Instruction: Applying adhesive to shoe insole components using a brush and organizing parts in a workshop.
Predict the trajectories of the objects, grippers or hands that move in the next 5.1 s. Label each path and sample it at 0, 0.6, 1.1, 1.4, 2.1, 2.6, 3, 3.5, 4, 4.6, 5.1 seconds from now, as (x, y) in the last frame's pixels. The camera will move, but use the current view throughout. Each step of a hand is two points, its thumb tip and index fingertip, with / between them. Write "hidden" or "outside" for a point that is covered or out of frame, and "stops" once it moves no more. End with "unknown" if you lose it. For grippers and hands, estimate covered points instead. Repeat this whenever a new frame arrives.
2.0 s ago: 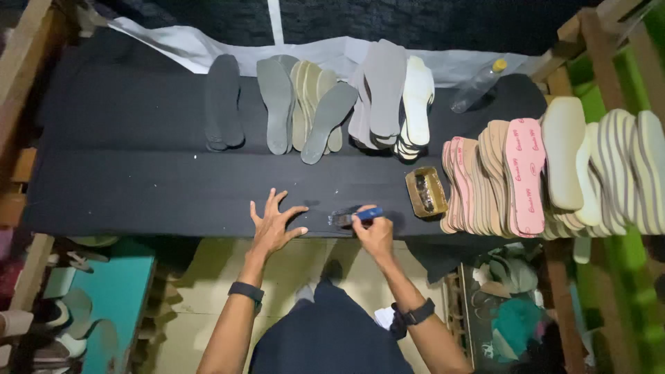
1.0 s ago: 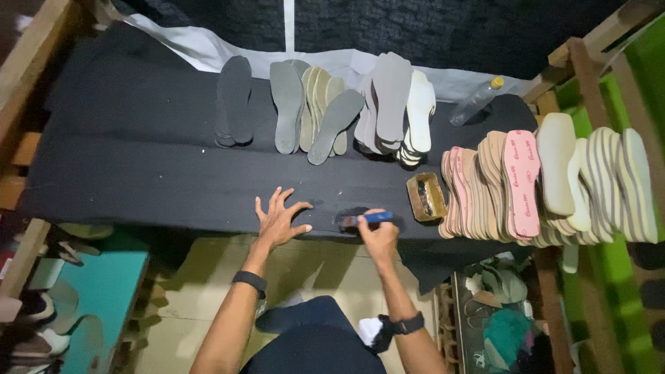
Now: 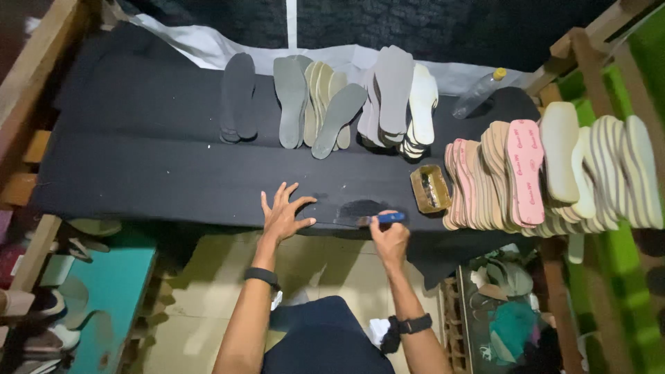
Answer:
blue-handled glue brush: (381, 219) (372, 220) (364, 215) (401, 213) (414, 209) (386, 211) (369, 207) (369, 213) (329, 208) (331, 208) (363, 211)
left hand: (314, 225)/(313, 203) (314, 225)/(313, 203) (314, 226)/(313, 203) (314, 228)/(313, 204) (314, 228)/(313, 205) (311, 226)/(311, 204) (307, 218)/(306, 199) (305, 217)/(305, 196) (299, 216)/(302, 197) stops
right hand: (375, 217)/(380, 217) (367, 219)/(372, 217) (356, 215)/(363, 213) (395, 212)/(400, 212) (406, 208)/(413, 206) (380, 210)/(386, 209) (362, 206)/(368, 204) (363, 212)/(368, 211) (321, 208)/(327, 205) (325, 205)/(331, 203) (355, 211)/(362, 210)

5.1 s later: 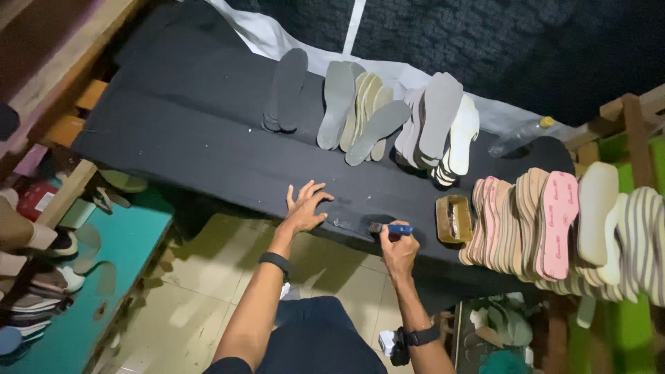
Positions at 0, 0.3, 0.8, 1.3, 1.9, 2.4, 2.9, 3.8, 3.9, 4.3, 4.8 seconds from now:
blue-handled glue brush: (391, 229) (359, 211) (384, 221) (391, 226) (379, 215) (359, 208) (385, 218) (386, 232) (395, 236) (473, 251) (475, 220)
right hand: (383, 227)/(390, 227) (353, 208)/(359, 209) (379, 217)/(386, 217) (384, 223)/(391, 224) (373, 213)/(380, 214) (355, 206)/(362, 205) (381, 216)/(387, 216) (381, 229)/(389, 229) (389, 233)/(394, 233) (465, 244)/(471, 247) (470, 218)/(476, 217)

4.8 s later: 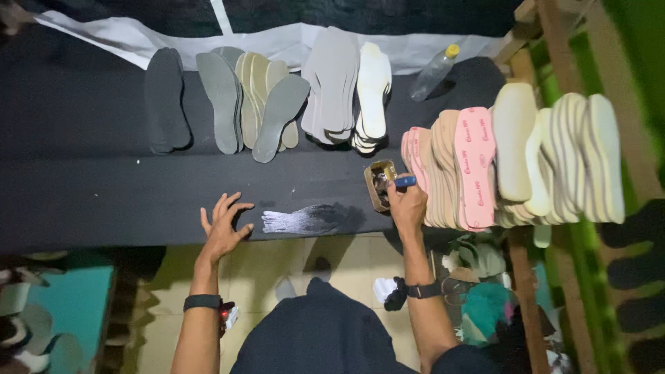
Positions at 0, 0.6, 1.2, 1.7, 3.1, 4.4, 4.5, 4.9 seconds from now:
blue-handled glue brush: (397, 183) (403, 183) (325, 189) (261, 209) (249, 205) (267, 201) (271, 198) (285, 194)
left hand: (255, 231)/(252, 210) (259, 227)/(257, 207) (239, 228)/(204, 207) (246, 240)/(197, 210) (245, 244)/(195, 211) (249, 242)/(202, 209) (247, 243)/(199, 208) (228, 226)/(193, 203)
right hand: (391, 183)/(399, 180) (397, 182)/(404, 180) (320, 193)/(325, 180) (257, 213)/(261, 204) (247, 210)/(251, 202) (262, 205)/(272, 201) (266, 201)/(274, 197) (281, 195)/(286, 190)

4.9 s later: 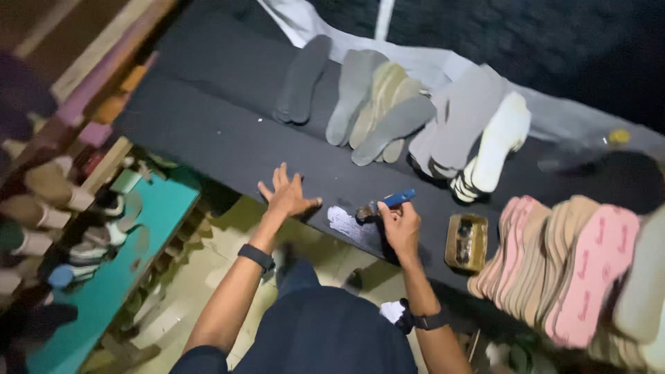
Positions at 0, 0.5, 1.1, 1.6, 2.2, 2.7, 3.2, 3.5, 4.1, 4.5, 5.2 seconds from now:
blue-handled glue brush: (387, 204) (357, 216) (304, 209) (304, 216) (297, 207) (292, 208) (285, 201) (291, 220) (308, 223) (337, 226) (455, 261)
left hand: (321, 207)/(301, 173) (334, 200)/(339, 159) (326, 204)/(335, 160) (325, 203)/(336, 159) (324, 202)/(335, 159) (323, 201)/(334, 159) (322, 199)/(333, 158) (324, 199)/(334, 157) (323, 201)/(334, 157) (324, 200)/(334, 155) (330, 205)/(338, 166)
right hand: (383, 203)/(388, 201) (361, 215)/(364, 219) (320, 214)/(324, 222) (320, 220)/(323, 225) (318, 212)/(320, 216) (313, 211)/(317, 217) (305, 206)/(311, 213) (310, 225)/(315, 232) (327, 230)/(332, 238) (348, 226)/(352, 233) (438, 255)/(446, 258)

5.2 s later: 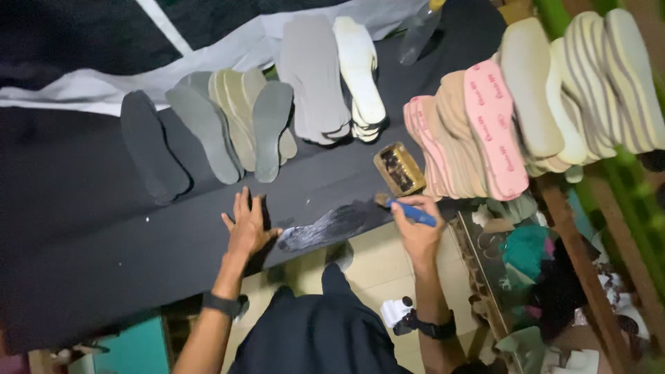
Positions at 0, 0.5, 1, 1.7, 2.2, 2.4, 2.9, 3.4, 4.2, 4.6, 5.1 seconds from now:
blue-handled glue brush: (406, 210) (415, 169) (411, 151) (430, 143) stops
black insole: (323, 229) (337, 223) (333, 227) (254, 254) (130, 342) (86, 364) outside outside outside outside outside
left hand: (281, 234)/(260, 197) (325, 251)/(319, 207) (320, 252)/(316, 219) (260, 288)/(230, 269) outside outside outside outside outside outside outside
right hand: (393, 207)/(400, 203) (414, 165)/(423, 159) (415, 170)/(438, 143) (291, 242)/(292, 232) (151, 353)/(149, 334) (114, 367)/(101, 342) outside outside outside outside (134, 331)/(144, 316)

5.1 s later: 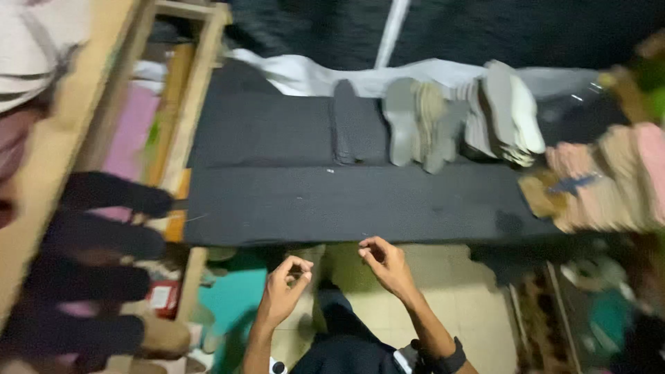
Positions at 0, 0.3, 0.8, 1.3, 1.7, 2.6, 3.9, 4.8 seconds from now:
black insole: (347, 122) (347, 122) (347, 122) (347, 122) (347, 122) (364, 136) (501, 233) (501, 237)
left hand: (308, 272)/(305, 269) (366, 295)/(362, 291) (412, 259)/(406, 255) (398, 221)/(391, 217) (365, 183)/(354, 175) (358, 158)/(350, 159) (488, 245)/(478, 220) (483, 252)/(469, 229)
right hand: (363, 252)/(363, 246) (426, 290)/(424, 284) (468, 260)/(464, 255) (442, 216)/(439, 212) (384, 156)/(384, 152) (373, 148)/(379, 149) (566, 234)/(572, 224) (591, 196)/(587, 198)

